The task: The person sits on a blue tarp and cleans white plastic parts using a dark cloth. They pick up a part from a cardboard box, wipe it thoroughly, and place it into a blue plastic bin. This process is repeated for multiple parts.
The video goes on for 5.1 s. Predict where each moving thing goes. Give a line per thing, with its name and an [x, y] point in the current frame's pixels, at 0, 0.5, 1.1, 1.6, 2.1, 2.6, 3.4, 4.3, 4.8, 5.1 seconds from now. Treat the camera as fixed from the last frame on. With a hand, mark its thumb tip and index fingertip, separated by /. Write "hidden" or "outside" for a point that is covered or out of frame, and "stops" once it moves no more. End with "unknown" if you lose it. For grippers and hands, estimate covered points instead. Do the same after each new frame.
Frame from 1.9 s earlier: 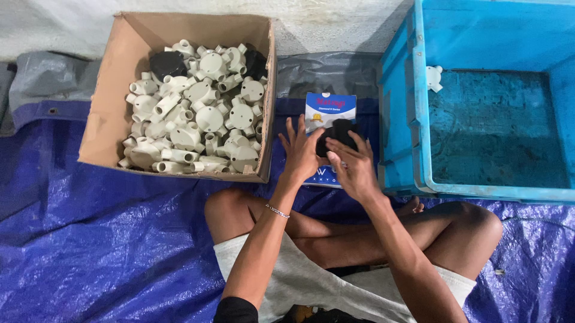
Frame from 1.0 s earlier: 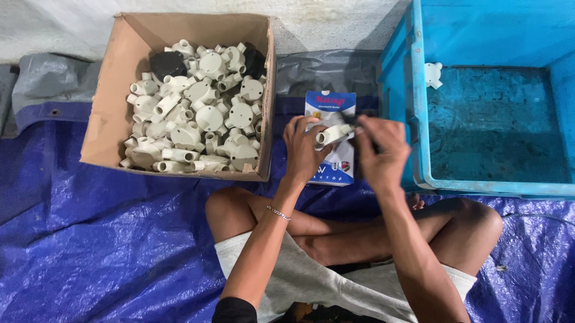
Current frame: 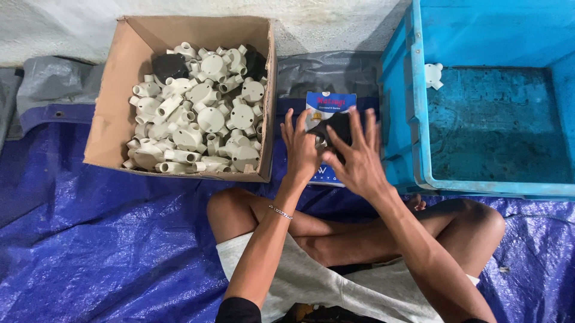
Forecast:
white plastic junction box: [321, 142] [326, 139] [338, 139] [325, 142] [324, 145] [326, 143] [336, 143] [319, 142] [319, 143] [327, 139]
dark cloth: [334, 128] [339, 128] [356, 125] [337, 127] [336, 128] [342, 132] [344, 128] [322, 131] [319, 131] [338, 142]
left hand: [330, 148]/[323, 139] [334, 150]/[321, 137] [342, 151]/[335, 135] [330, 149]/[327, 127] [333, 151]/[326, 132] [336, 151]/[324, 134] [348, 155]/[336, 143] [326, 153]/[319, 137] stops
right hand: [322, 155]/[326, 131] [332, 151]/[338, 123] [364, 135]/[352, 140] [334, 148]/[331, 131] [336, 149]/[329, 133] [345, 141]/[340, 125] [358, 129]/[350, 123] [325, 142]/[320, 136] [326, 134]/[320, 129] [345, 136]/[341, 131]

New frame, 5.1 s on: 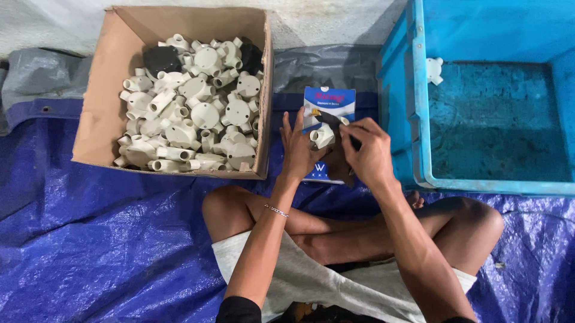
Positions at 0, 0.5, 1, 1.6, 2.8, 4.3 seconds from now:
dark cloth: [337, 139] [335, 142] [336, 143] [331, 136] [342, 151] [329, 127]
right hand: [344, 133]/[339, 128] [339, 137]/[332, 134] [340, 138]/[334, 134] [330, 130]/[327, 127] [339, 152]/[338, 127] [340, 140]/[330, 130]

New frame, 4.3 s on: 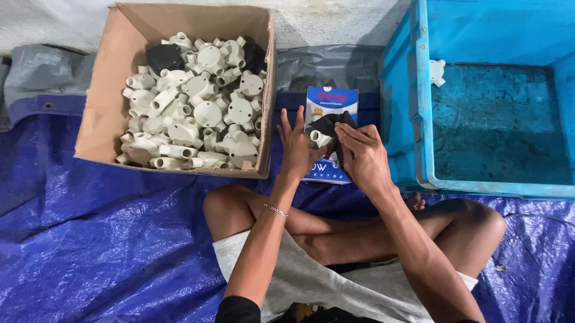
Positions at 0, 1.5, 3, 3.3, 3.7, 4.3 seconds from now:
dark cloth: [333, 127] [329, 129] [351, 146] [359, 141] [360, 137] [336, 137]
left hand: [327, 149]/[317, 134] [321, 152]/[318, 135] [331, 158]/[325, 137] [334, 151]/[324, 137] [338, 149]/[333, 132] [335, 144]/[329, 129]
right hand: [345, 140]/[334, 130] [340, 139]/[323, 131] [346, 137]/[347, 126] [358, 130]/[364, 118] [362, 119]/[364, 111] [346, 141]/[342, 136]

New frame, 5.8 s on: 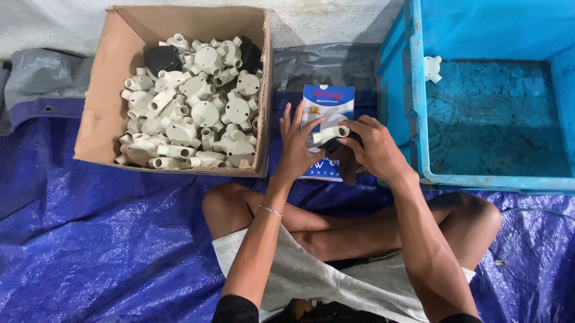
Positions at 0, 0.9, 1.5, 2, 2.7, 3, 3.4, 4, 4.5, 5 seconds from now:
white plastic junction box: [330, 135] [315, 136] [326, 138] [323, 145] stops
dark cloth: [344, 151] [329, 127] [347, 143] [333, 134] [337, 140] [337, 139] [338, 139] [342, 146] [354, 148] [335, 139]
left hand: [327, 152]/[325, 120] [328, 143]/[318, 131] [332, 144]/[313, 129] [328, 146]/[314, 136] [331, 147]/[313, 138] [331, 145]/[312, 138] [331, 146]/[313, 137] [334, 146]/[318, 135] [336, 161]/[319, 136] [335, 163]/[320, 136]
right hand: [343, 142]/[339, 124] [330, 134]/[326, 128] [352, 126]/[351, 121] [323, 135]/[322, 132] [325, 133]/[326, 128] [325, 135]/[325, 129] [324, 135]/[326, 129] [336, 141]/[331, 132] [342, 133]/[337, 128] [332, 145]/[330, 141]

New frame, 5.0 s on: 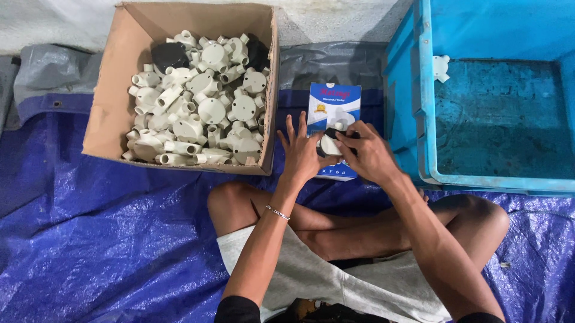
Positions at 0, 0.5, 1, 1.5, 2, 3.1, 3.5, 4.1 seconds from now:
white plastic junction box: [331, 144] [330, 144] [332, 138] [332, 138] [331, 144] [328, 130] [425, 95] [485, 70]
dark cloth: [341, 138] [339, 145] [334, 150] [331, 150] [340, 148] [343, 133] [339, 120] [339, 120]
left hand: [341, 162]/[326, 136] [330, 160]/[324, 138] [332, 162]/[324, 136] [331, 159]/[324, 135] [328, 159]/[324, 135] [332, 154]/[311, 120] [421, 121]/[411, 82] [473, 94]/[465, 64]
right hand: [339, 144]/[337, 141] [324, 159]/[328, 143] [323, 166]/[326, 150] [322, 171]/[325, 146] [326, 163]/[330, 139] [347, 143]/[341, 134] [446, 132]/[462, 65] [484, 91]/[494, 50]

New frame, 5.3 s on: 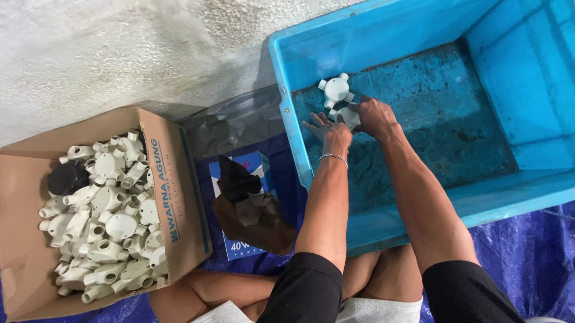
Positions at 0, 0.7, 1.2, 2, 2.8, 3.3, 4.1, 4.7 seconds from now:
dark cloth: [247, 202] [247, 202] [247, 202] [247, 202] [247, 202] [247, 202] [247, 202] [262, 198]
white plastic junction box: hidden hidden hidden hidden hidden [148, 203] [212, 210] [235, 205]
left hand: [344, 142]/[338, 118] [352, 108]/[349, 107] [289, 130]/[285, 120] [150, 212]/[141, 204] [173, 206]/[160, 196] [150, 207]/[142, 200] [223, 216]/[195, 204] [238, 225]/[219, 199]
right hand: [350, 126]/[359, 117] [359, 119]/[355, 107] [291, 137]/[291, 117] [167, 202]/[163, 196] [169, 197]/[169, 196] [164, 207]/[154, 194] [222, 244]/[207, 198] [266, 201]/[262, 185]

